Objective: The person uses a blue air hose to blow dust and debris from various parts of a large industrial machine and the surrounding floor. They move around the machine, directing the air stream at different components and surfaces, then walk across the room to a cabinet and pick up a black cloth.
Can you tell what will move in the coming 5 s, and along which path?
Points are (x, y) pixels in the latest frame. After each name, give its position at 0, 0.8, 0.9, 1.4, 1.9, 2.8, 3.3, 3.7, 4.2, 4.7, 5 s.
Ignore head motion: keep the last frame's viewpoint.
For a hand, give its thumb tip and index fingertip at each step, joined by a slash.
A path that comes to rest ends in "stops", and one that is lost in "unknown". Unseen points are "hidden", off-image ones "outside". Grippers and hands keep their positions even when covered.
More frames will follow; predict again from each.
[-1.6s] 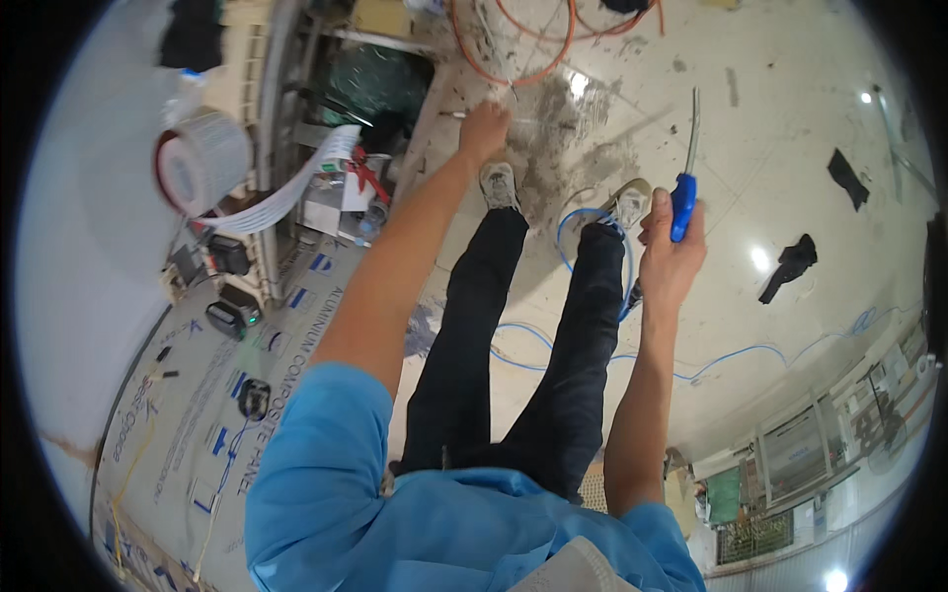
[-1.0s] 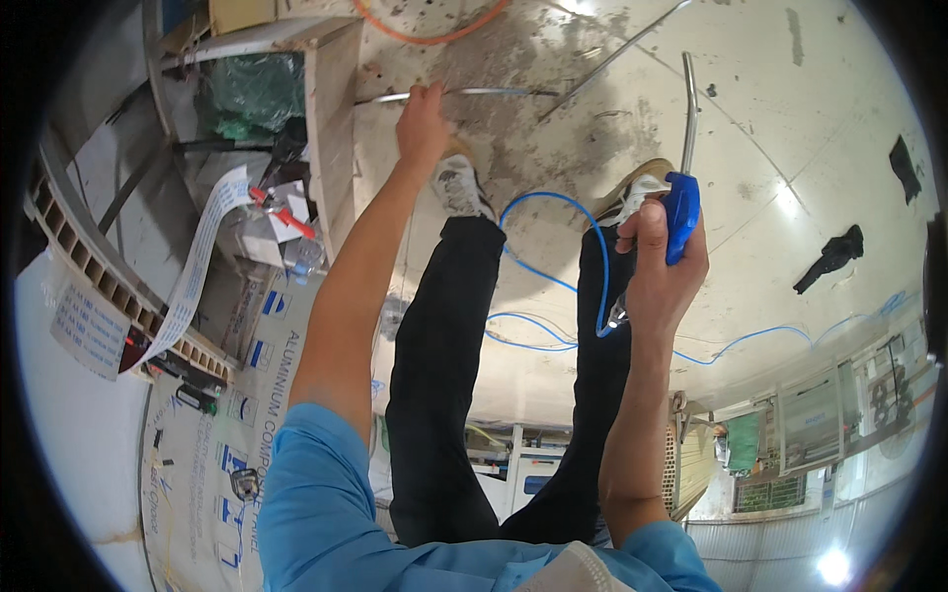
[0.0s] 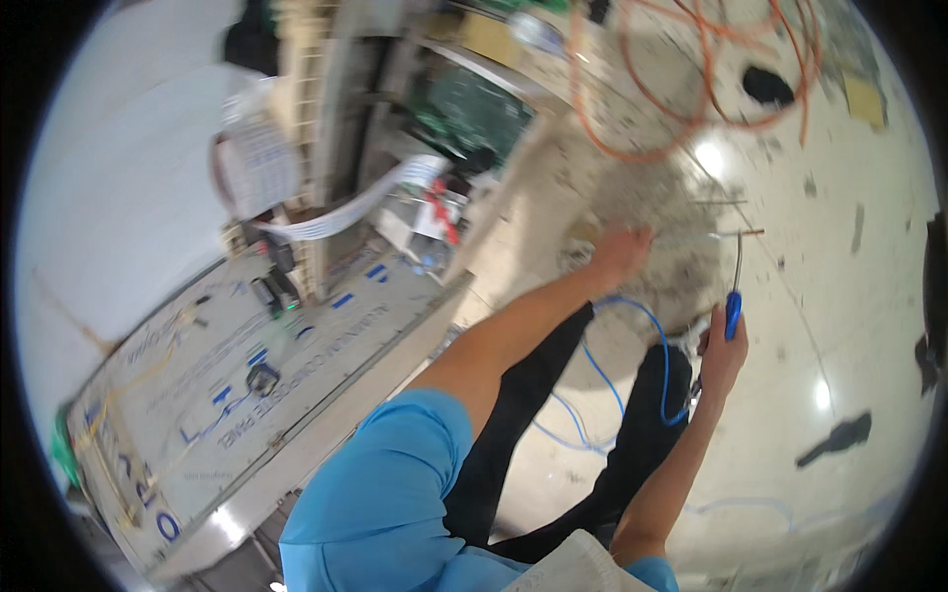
blue air blow gun: (733, 309) (739, 371) (711, 357) outside hidden hidden hidden hidden hidden (895, 434) (753, 538)
blue air hose: (640, 306) (577, 474) (562, 464) (619, 385) (655, 384) (727, 378) (704, 516) (882, 437) hidden (779, 511) (721, 521)
thin metal rods: (689, 235) (211, 206) (203, 158) (164, 157) (125, 156) (125, 156) hidden hidden hidden hidden hidden
left hand: (639, 247)/(636, 239) (285, 201)/(286, 192) (287, 186)/(280, 176) (266, 184)/(244, 176) (383, 375)/(348, 328) unknown
right hand: (720, 307)/(715, 310) (724, 350)/(697, 379) (689, 337)/(674, 371) outside unknown

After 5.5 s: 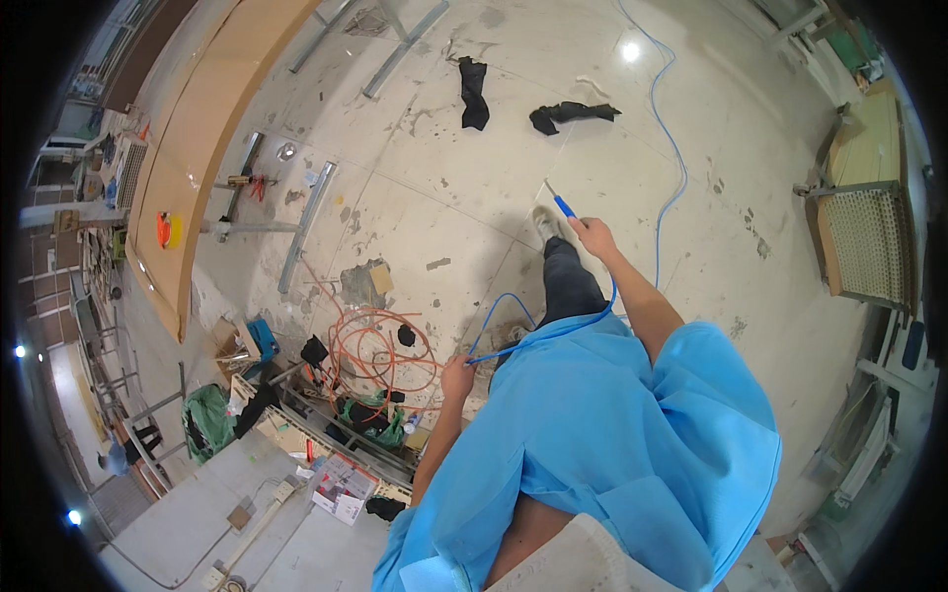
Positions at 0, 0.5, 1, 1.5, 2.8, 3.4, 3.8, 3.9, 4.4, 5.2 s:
blue air blow gun: (564, 207) (631, 199) (640, 218) (623, 249) (561, 173) (551, 225) (556, 205) (548, 212) (479, 221) (430, 248)
blue air hose: (548, 334) (572, 261) (650, 152) (637, 174) (624, 180) (527, 230) (529, 243) (525, 242) (521, 232) (408, 205)
crumpled black cloth: (569, 114) (569, 114) (574, 109) (510, 124) (420, 225) (436, 207) (479, 207) (476, 207) (454, 333) (374, 345)
long black cloth: (472, 93) (472, 93) (472, 93) (472, 93) (472, 93) (472, 93) (469, 191) (449, 200) (439, 316) (382, 338)
left hand: (475, 364)/(470, 359) (480, 229)/(476, 216) (563, 109)/(565, 97) (488, 115)/(481, 108) (418, 218)/(415, 222) (420, 198)/(412, 207) (463, 196)/(455, 199) (458, 206)/(452, 208) (449, 334)/(445, 338) (371, 351)/(368, 362)
right hand: (571, 220)/(581, 233) (638, 196)/(622, 206) (645, 224)/(635, 221) (631, 248)/(618, 252) (568, 172)/(574, 169) (555, 223)/(561, 219) (557, 210)/(564, 201) (554, 215)/(556, 204) (484, 214)/(478, 203) (431, 247)/(430, 235)

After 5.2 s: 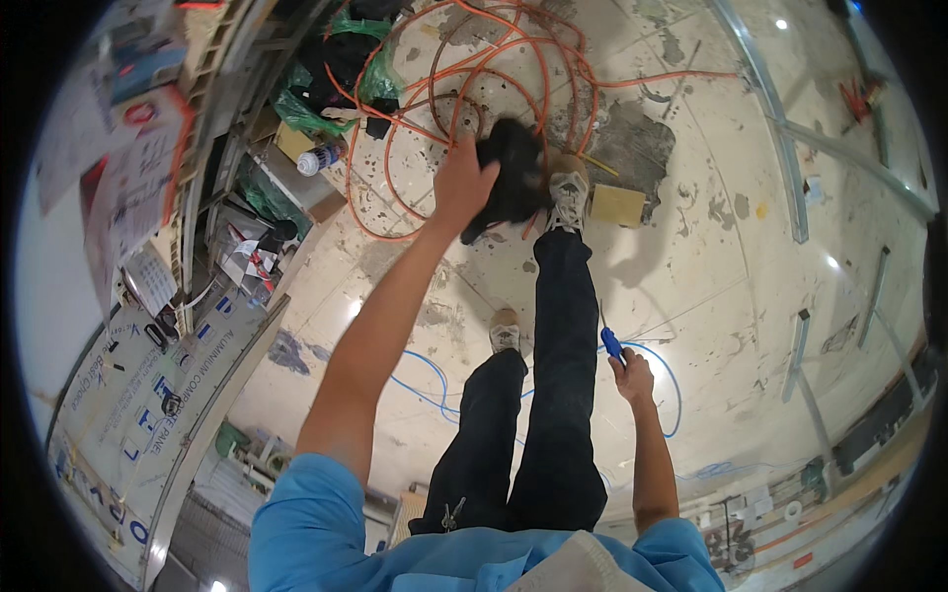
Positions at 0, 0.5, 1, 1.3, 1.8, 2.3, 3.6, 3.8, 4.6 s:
blue air blow gun: (612, 343) (635, 334) (628, 361) (633, 365) (664, 368) (664, 376) (817, 400) (809, 420) (723, 468)
blue air hose: (675, 385) (483, 350) (421, 384) (357, 386) (343, 417) (347, 429) (652, 483) (682, 468) (647, 519)
crumpled black cloth: (507, 181) (547, 35) (553, 121) hidden hidden hidden hidden hidden hidden
long black cloth: (512, 163) (552, 35) (582, 119) hidden hidden hidden hidden hidden hidden
small black cloth: hidden outside (551, 34) hidden hidden hidden hidden hidden hidden
left hand: (494, 161)/(471, 134) outside (522, 108)/(516, 86) outside unknown
right hand: (611, 361)/(625, 354) (636, 348)/(644, 346) (627, 379)/(638, 378) (629, 389)/(639, 383) (659, 401)/(668, 388) (655, 402)/(669, 387) (807, 412)/(798, 409) (801, 428)/(793, 425) (719, 475)/(701, 472)

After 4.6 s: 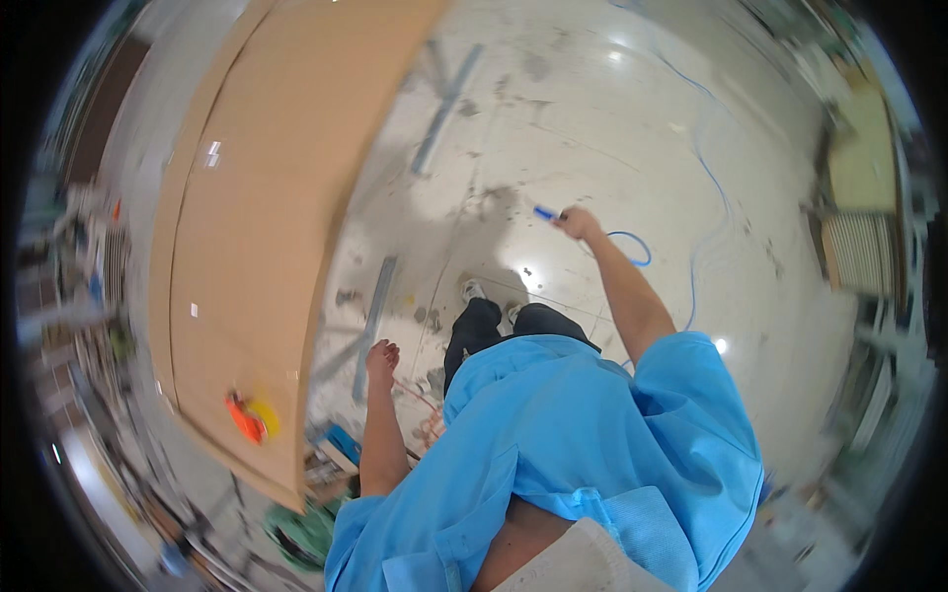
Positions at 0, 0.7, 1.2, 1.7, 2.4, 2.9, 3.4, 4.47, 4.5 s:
blue air blow gun: (545, 215) (678, 306) (750, 287) (782, 282) (820, 241) (830, 207) (835, 175) (793, 111) (792, 112)
blue air hose: (640, 241) (643, 353) (703, 308) (747, 282) (795, 237) (814, 208) (824, 184) (793, 143) (793, 141)
left hand: (382, 341)/(387, 341) (528, 209)/(522, 213) (582, 165)/(574, 171) (730, 110)/(723, 113) (765, 119)/(759, 121) (799, 99)/(794, 100) (810, 109)/(805, 111) (804, 186)/(799, 191) (803, 185)/(798, 190)
right hand: (549, 224)/(565, 227) (683, 309)/(671, 310) (752, 292)/(743, 285) (783, 285)/(777, 278) (820, 242)/(816, 237) (831, 211)/(827, 205) (836, 179)/(834, 174) (798, 114)/(796, 112) (797, 115)/(794, 113)

